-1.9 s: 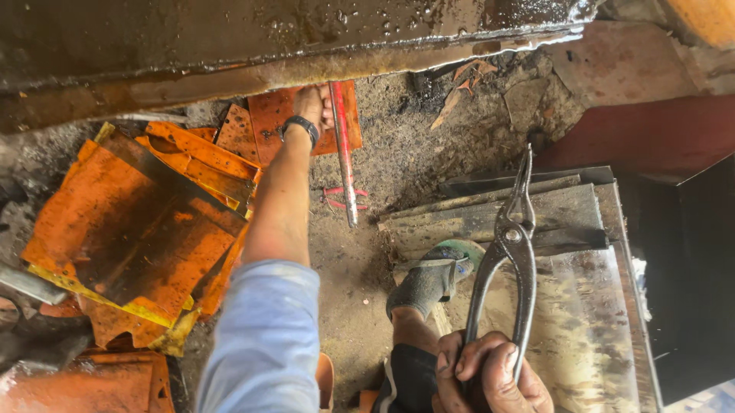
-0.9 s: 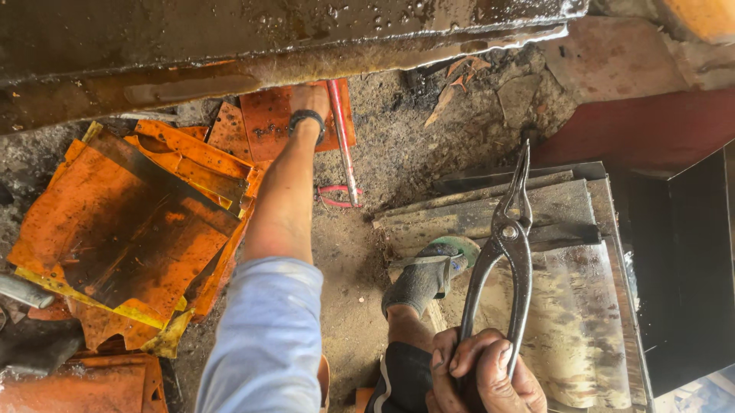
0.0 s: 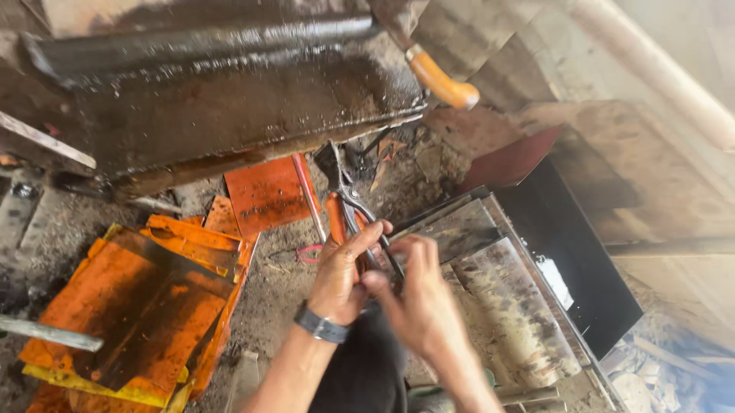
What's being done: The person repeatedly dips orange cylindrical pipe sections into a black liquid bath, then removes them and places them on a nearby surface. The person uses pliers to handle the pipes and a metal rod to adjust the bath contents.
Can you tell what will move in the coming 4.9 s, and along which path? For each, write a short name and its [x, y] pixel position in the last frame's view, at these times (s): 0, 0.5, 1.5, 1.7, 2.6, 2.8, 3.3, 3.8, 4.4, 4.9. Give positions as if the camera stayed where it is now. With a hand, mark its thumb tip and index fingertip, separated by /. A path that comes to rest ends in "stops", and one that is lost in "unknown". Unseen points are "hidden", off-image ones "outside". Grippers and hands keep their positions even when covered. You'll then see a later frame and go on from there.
dark metal tongs pliers: [358, 216] [340, 271] [324, 270] [324, 272] [326, 262] [324, 259] [325, 259] [344, 260] [349, 269] [337, 265]
orange-handled pliers: [336, 212] [301, 262] [281, 269] [281, 273] [286, 262] [286, 260] [287, 256] [307, 250] [312, 262] [298, 257]
machete with orange handle: [411, 52] [401, 42] [381, 253] [376, 252] [390, 231] [370, 201] [390, 245] [463, 296] [452, 85] [431, 56]
left hand: [374, 226]/[368, 217] [340, 254]/[334, 254] [321, 252]/[313, 255] [320, 253]/[310, 254] [323, 244]/[320, 248] [322, 245]/[319, 248] [326, 239]/[320, 242] [337, 239]/[336, 243] [340, 251]/[341, 253] [328, 247]/[329, 248]
right hand: [368, 275]/[397, 246] [429, 102]/[438, 67] [434, 330]/[437, 329] [426, 320]/[429, 323] [424, 289]/[435, 282] [379, 245]/[395, 237] [407, 292]/[418, 288] [495, 351]/[500, 346] [458, 140]/[483, 129] [447, 114]/[470, 77]

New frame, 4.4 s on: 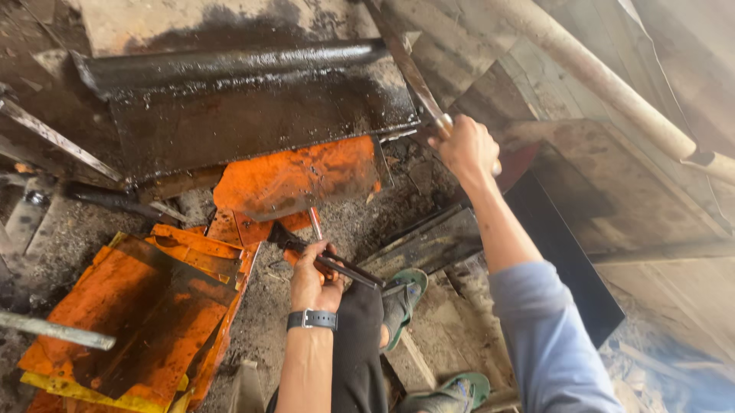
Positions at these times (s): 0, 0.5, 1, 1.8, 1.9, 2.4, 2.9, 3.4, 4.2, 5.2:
dark metal tongs pliers: [328, 260] [317, 256] [329, 253] [480, 339] [484, 352] [469, 339] [482, 341] [465, 334] [487, 341] outside
orange-handled pliers: [293, 252] [280, 247] [296, 244] [312, 238] [308, 233] [314, 274] outside [192, 352] [225, 346] outside
machete with orange handle: [423, 92] [405, 68] [394, 77] [394, 77] [394, 77] [394, 77] [394, 77] [394, 77] [394, 77] hidden
flattened orange plastic sheet: [301, 178] [301, 178] [301, 178] [281, 175] [282, 172] [289, 201] [272, 374] [112, 325] [110, 313] hidden
left hand: [321, 243]/[321, 245] [309, 238]/[310, 240] [324, 233]/[322, 237] [332, 250]/[325, 244] [326, 244]/[316, 236] [334, 299]/[328, 290] outside [216, 355]/[220, 350] [201, 335]/[216, 333] outside
right hand: [430, 143]/[453, 134] [422, 121]/[441, 88] [370, 278]/[373, 231] [476, 388]/[477, 378] [478, 396]/[480, 387] [463, 373]/[463, 363] [475, 366]/[476, 349] [467, 368]/[460, 357] [473, 386]/[474, 384] outside

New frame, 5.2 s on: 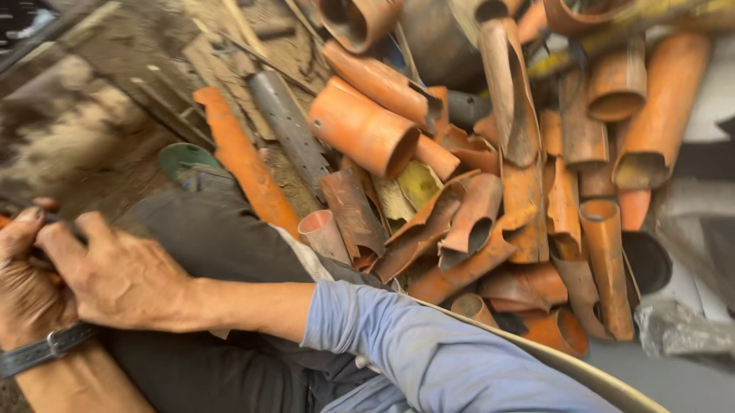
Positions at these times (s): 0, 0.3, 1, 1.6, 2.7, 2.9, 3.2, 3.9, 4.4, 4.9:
dark metal tongs pliers: [52, 224] [70, 199] [24, 216] [37, 169] hidden hidden hidden [251, 153] [259, 144] outside
orange-handled pliers: [6, 220] hidden hidden hidden hidden hidden hidden [229, 144] [235, 137] outside
long split orange pipe with notched end: [381, 84] [381, 84] [381, 84] [381, 84] [381, 84] [381, 84] [381, 84] [381, 84] [418, 96] [270, 16]
left hand: [34, 230]/[37, 225] [89, 205]/[89, 205] [66, 217]/[63, 222] [30, 209]/[23, 216] unknown
right hand: [57, 273]/[54, 243] [53, 254]/[59, 200] [42, 215]/[43, 179] [36, 211]/[38, 169] [304, 200]/[303, 183] [314, 204]/[308, 181] [310, 204]/[310, 185] [415, 149]/[418, 161] [432, 140]/[438, 138] [410, 67]/[416, 62]

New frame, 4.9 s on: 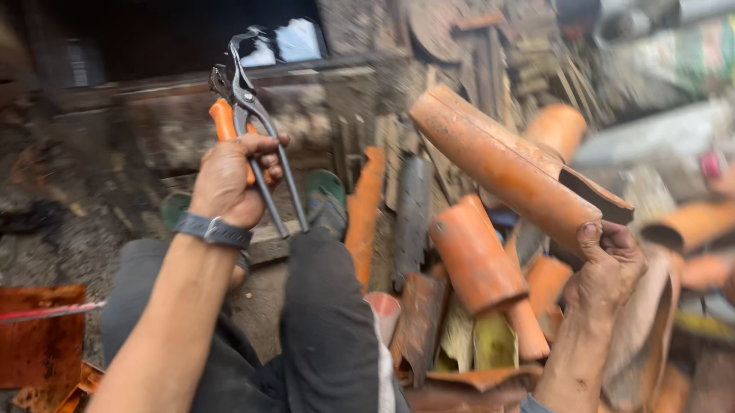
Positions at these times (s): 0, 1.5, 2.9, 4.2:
dark metal tongs pliers: [255, 126] [144, 149] [256, 109] [253, 112]
orange-handled pliers: [225, 120] [105, 125] [183, 127] [159, 63]
long split orange pipe with notched end: [517, 170] [98, 45] stops
left hand: [268, 142]/[265, 136] [136, 117]/[127, 119] [207, 115]/[210, 122] [188, 95]/[161, 81]
right hand: [579, 219]/[586, 217] [156, 193]/[141, 125] [247, 101]/[241, 110] [248, 116]/[242, 119]

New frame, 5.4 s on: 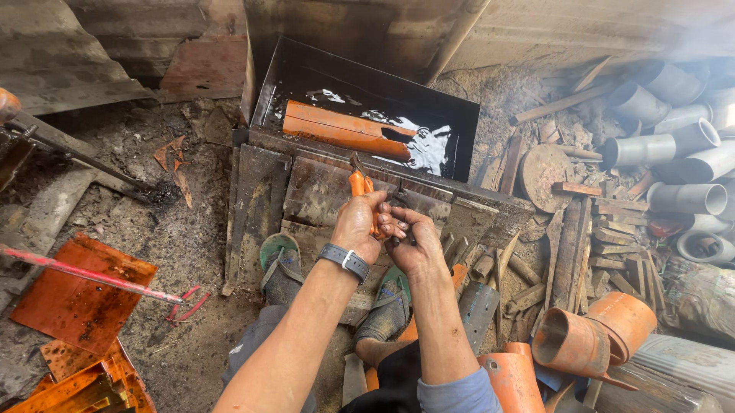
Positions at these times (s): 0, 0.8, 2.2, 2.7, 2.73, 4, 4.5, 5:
right hand: [395, 209]/[384, 208] [394, 209]/[383, 208] [406, 211]/[406, 214] stops

